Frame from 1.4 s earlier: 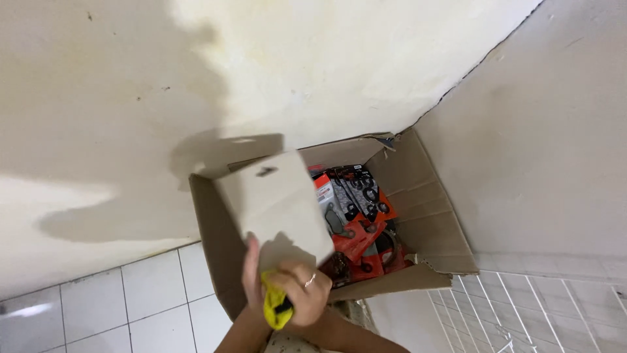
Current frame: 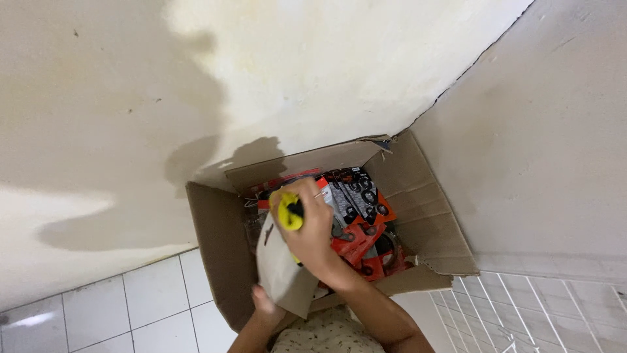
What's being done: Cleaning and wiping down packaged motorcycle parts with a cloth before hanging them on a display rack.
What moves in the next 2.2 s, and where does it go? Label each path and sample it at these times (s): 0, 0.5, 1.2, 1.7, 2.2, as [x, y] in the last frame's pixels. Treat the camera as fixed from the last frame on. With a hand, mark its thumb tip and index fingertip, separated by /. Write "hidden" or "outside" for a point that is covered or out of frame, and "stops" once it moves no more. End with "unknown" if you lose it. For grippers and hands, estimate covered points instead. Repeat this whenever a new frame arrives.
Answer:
red and gray brake pad package: [282, 263] [263, 255] [259, 226] [266, 234] [284, 243]
yellow and black cloth: [291, 214] [317, 224] [280, 286] [281, 260] [297, 233]
left hand: [251, 283]/[277, 253] [222, 297]/[250, 261] [260, 290]/[279, 255] [226, 259]/[268, 235] [250, 257]/[290, 241]
right hand: [271, 205]/[281, 197] [314, 213]/[307, 211] [269, 282]/[277, 259] [291, 259]/[279, 235] [298, 244]/[290, 223]

